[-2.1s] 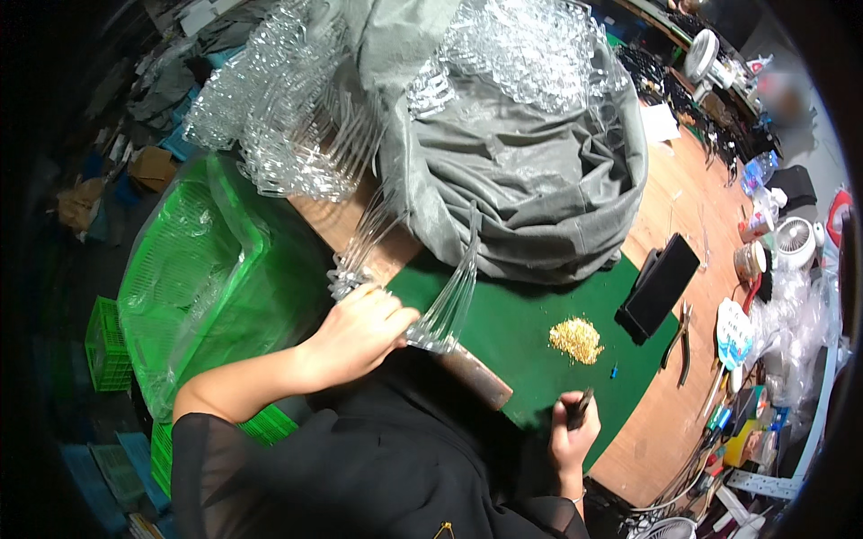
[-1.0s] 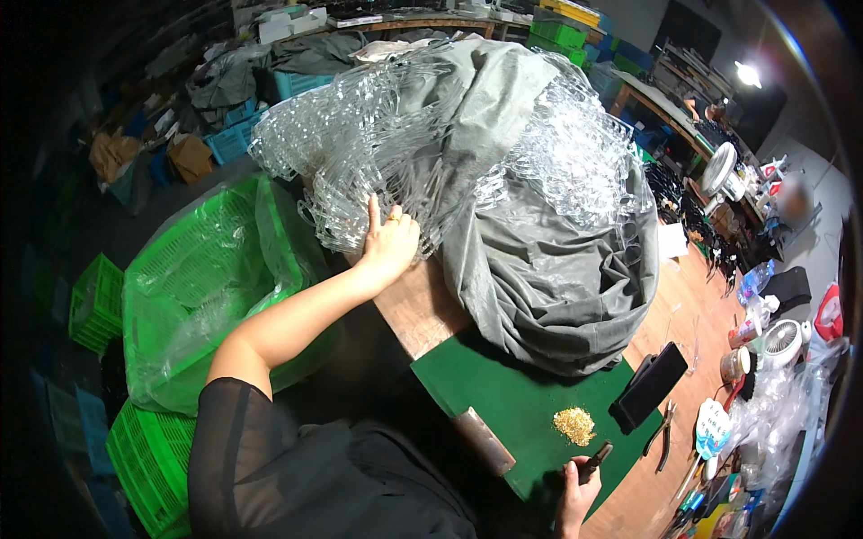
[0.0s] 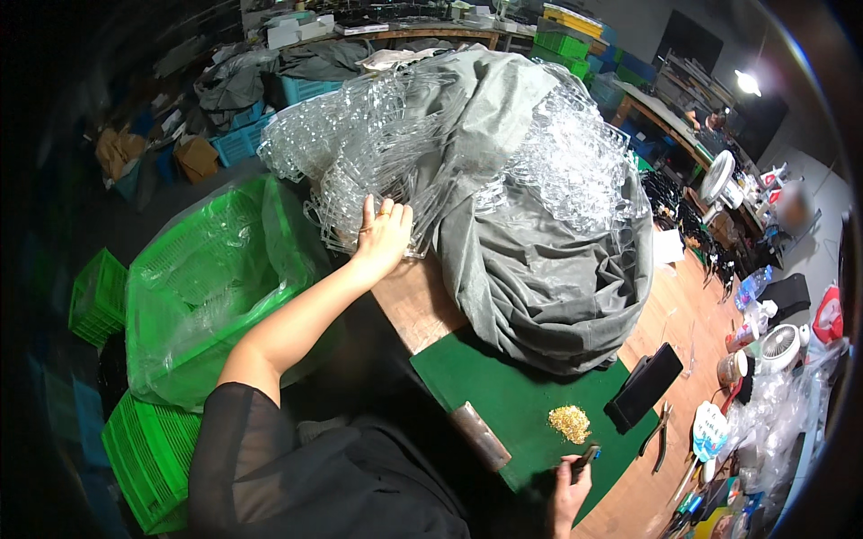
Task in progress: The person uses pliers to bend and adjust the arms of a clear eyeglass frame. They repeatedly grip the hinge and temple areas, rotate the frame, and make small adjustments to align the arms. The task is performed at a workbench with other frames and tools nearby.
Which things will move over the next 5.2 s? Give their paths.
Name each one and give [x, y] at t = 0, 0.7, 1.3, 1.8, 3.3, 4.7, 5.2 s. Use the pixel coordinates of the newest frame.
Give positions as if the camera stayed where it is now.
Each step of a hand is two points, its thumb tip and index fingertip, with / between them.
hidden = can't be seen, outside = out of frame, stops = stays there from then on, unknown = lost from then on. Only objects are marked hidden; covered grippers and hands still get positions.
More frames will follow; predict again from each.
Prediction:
clear eyeglass frame: hidden hidden [577, 220] [559, 385] [506, 448] [501, 459] [500, 465]
dark pliers with padded jaws: [583, 462] [542, 501] [530, 488] [532, 446] [557, 519] [566, 525] [552, 528]
left hand: [404, 233]/[406, 209] [500, 281]/[499, 263] [568, 211]/[562, 214] [505, 400]/[526, 382] [508, 514]/[535, 462] [487, 527]/[526, 477] [486, 535]/[528, 485]
right hand: [562, 461]/[564, 459] [529, 494]/[535, 493] [530, 482]/[535, 478] [540, 464]/[556, 438] [515, 493]/[530, 489] [526, 512]/[538, 505] [505, 511]/[523, 503]

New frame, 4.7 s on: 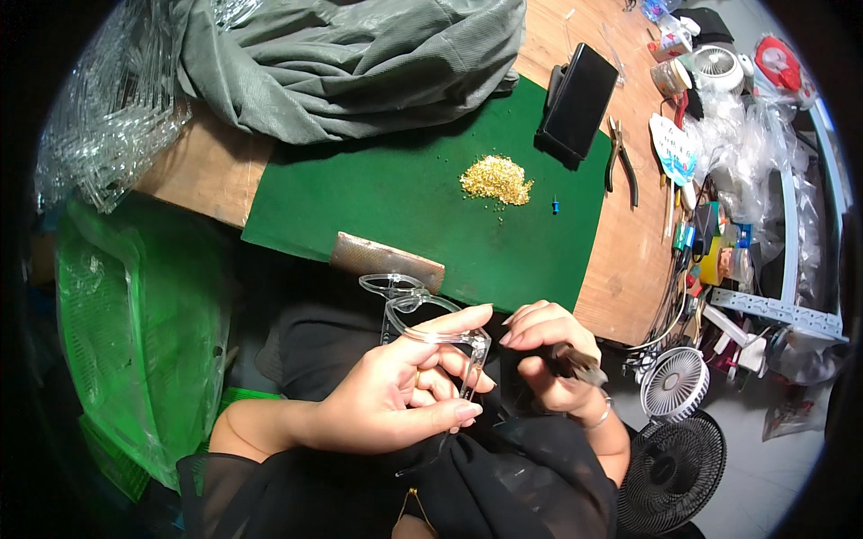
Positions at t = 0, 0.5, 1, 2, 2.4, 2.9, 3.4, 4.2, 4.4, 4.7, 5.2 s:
clear eyeglass frame: [422, 305] [425, 315] [429, 314] [427, 315] [427, 316] [427, 315] [421, 317] [420, 298] [420, 296] [435, 283] [456, 272]
dark pliers with padded jaws: [570, 361] [553, 385] [559, 396] [554, 398] [555, 404] [556, 397] [497, 390] [503, 363] [490, 367] [488, 377] [489, 384]
left hand: [463, 415]/[474, 309] [470, 426]/[484, 318] [474, 428]/[490, 321] [471, 429]/[487, 320] [474, 429]/[488, 322] [469, 431]/[485, 325] [465, 414]/[473, 314] [469, 396]/[463, 298] [464, 392]/[465, 299] [457, 394]/[487, 325] [480, 409]/[511, 346]
right hand: [503, 363]/[515, 343] [473, 383]/[489, 365] [477, 390]/[497, 373] [472, 388]/[491, 369] [478, 395]/[491, 372] [481, 394]/[494, 370] [481, 416]/[480, 407] [483, 388]/[485, 378] [480, 387]/[485, 358] [487, 375]/[493, 348] [488, 362]/[498, 346]

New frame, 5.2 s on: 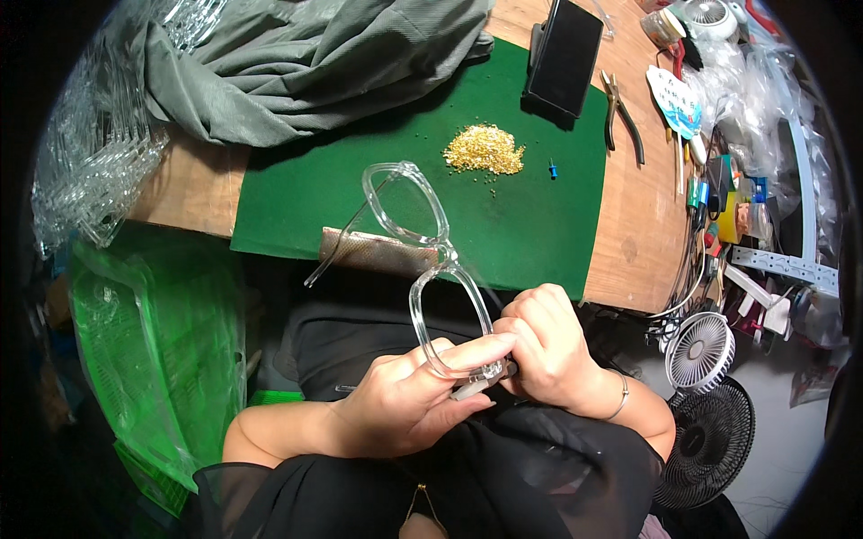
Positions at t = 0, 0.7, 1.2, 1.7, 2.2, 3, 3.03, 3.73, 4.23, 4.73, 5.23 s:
clear eyeglass frame: [442, 256] [422, 242] [365, 209] [378, 237] [415, 273] [412, 283] [413, 283] [418, 281] [414, 278] [408, 276] [406, 258]
dark pliers with padded jaws: [494, 372] [493, 340] [514, 189] [528, 192] [576, 355] [568, 386] [568, 386] [570, 367] [502, 355] [496, 357] [490, 351]
left hand: [482, 401]/[507, 333] [476, 380]/[480, 302] [441, 342]/[439, 276] [466, 347]/[446, 243] [482, 386]/[482, 281] [473, 404]/[480, 291] [473, 403]/[480, 292] [470, 402]/[479, 293] [456, 391]/[471, 298] [460, 384]/[466, 298] [459, 379]/[473, 312]
right hand: [492, 347]/[500, 330] [491, 342]/[490, 303] [511, 210]/[515, 189] [506, 211]/[515, 200] [482, 345]/[500, 326] [479, 362]/[491, 342] [480, 363]/[491, 343] [477, 371]/[493, 340] [495, 364]/[487, 339] [478, 380]/[484, 355] [480, 364]/[489, 338]

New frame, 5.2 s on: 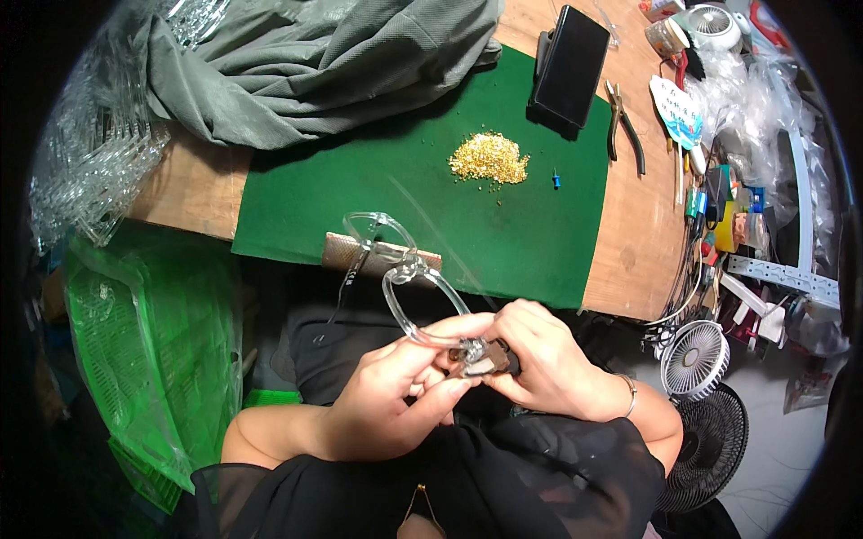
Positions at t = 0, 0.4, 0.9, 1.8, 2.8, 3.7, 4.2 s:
clear eyeglass frame: [411, 267] [439, 263] [459, 262] [429, 236] [439, 189] [466, 223] [477, 243]
dark pliers with padded jaws: [491, 358] [493, 373] [492, 389] [496, 338] [505, 209] [566, 400] [548, 388]
left hand: [463, 387]/[477, 321] [455, 391]/[492, 340] [482, 404]/[508, 362] [472, 383]/[478, 313] [445, 321]/[394, 203] [466, 362]/[402, 230] [470, 360]/[411, 258]
right hand: [481, 370]/[490, 345] [485, 361]/[490, 332] [488, 357]/[501, 344] [491, 337]/[485, 300] [503, 217]/[509, 201] [480, 367]/[486, 348] [468, 367]/[481, 353]

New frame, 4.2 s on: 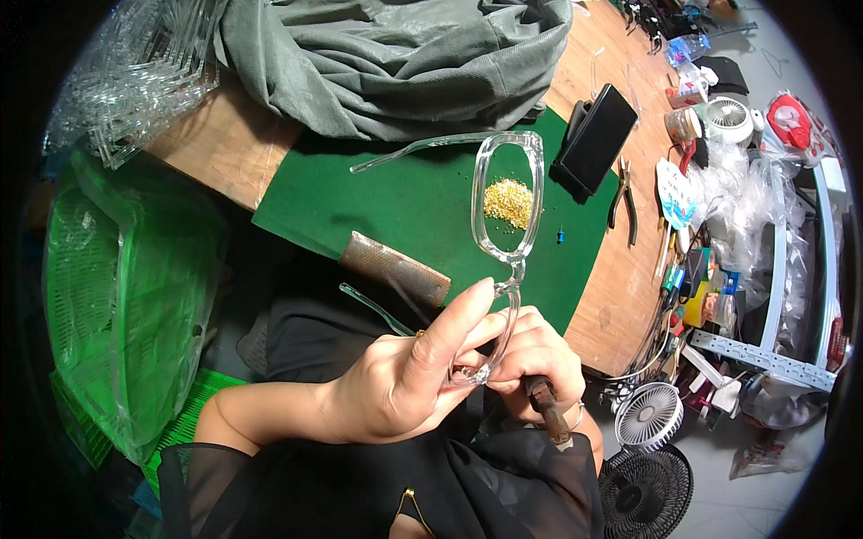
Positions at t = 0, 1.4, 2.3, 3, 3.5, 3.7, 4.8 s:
clear eyeglass frame: [510, 272] [505, 266] [514, 296] [535, 315] [508, 282] [437, 243] [488, 256]
dark pliers with padded jaws: [545, 404] [548, 408] [485, 385] [484, 392] [480, 368] [502, 335] [551, 378]
left hand: [477, 373]/[474, 271] [468, 384]/[462, 257] [482, 431]/[487, 292] [482, 417]/[503, 341] [482, 409]/[471, 274] [430, 353]/[367, 230] [476, 378]/[454, 257]
right hand: [474, 379]/[492, 366] [470, 388]/[490, 374] [493, 386]/[490, 350] [484, 371]/[483, 344] [476, 366]/[482, 329] [498, 344]/[503, 309] [486, 359]/[504, 351]

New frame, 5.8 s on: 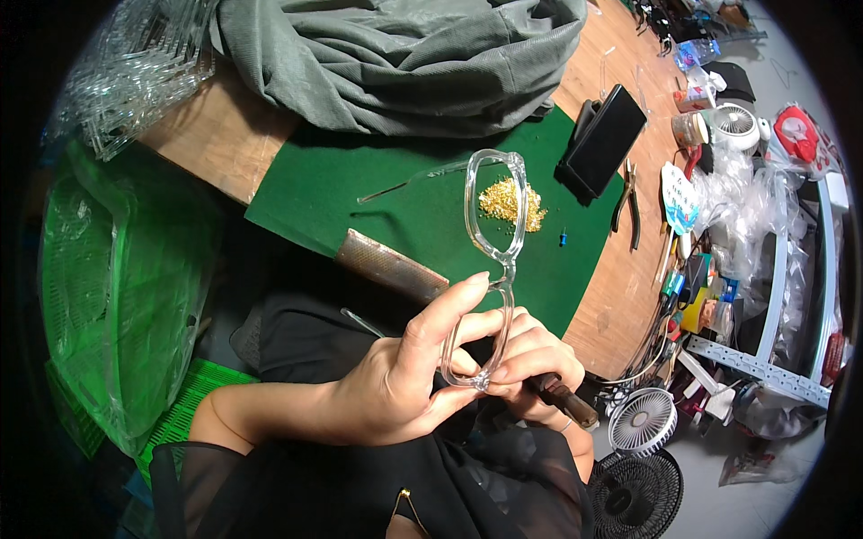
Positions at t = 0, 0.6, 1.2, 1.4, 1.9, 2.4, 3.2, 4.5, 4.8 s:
clear eyeglass frame: [504, 271] [506, 277] [509, 282] [512, 284] [504, 278] [504, 274] [496, 272] [493, 266] [487, 268]
dark pliers with padded jaws: [560, 395] [556, 405] [544, 388] [512, 375] [526, 354] [524, 354] [514, 347] [532, 341] [524, 340]
left hand: [470, 388]/[474, 275] [470, 393]/[468, 279] [475, 403]/[461, 284] [481, 419]/[467, 283] [487, 418]/[468, 289] [488, 413]/[470, 283] [480, 412]/[464, 272] [474, 389]/[460, 255] [473, 386]/[463, 266]
right hand: [475, 389]/[494, 375] [475, 399]/[493, 379] [496, 386]/[510, 355] [494, 374]/[496, 349] [482, 373]/[470, 359] [474, 366]/[471, 358] [474, 367]/[466, 358] [501, 359]/[482, 359] [488, 362]/[476, 365]

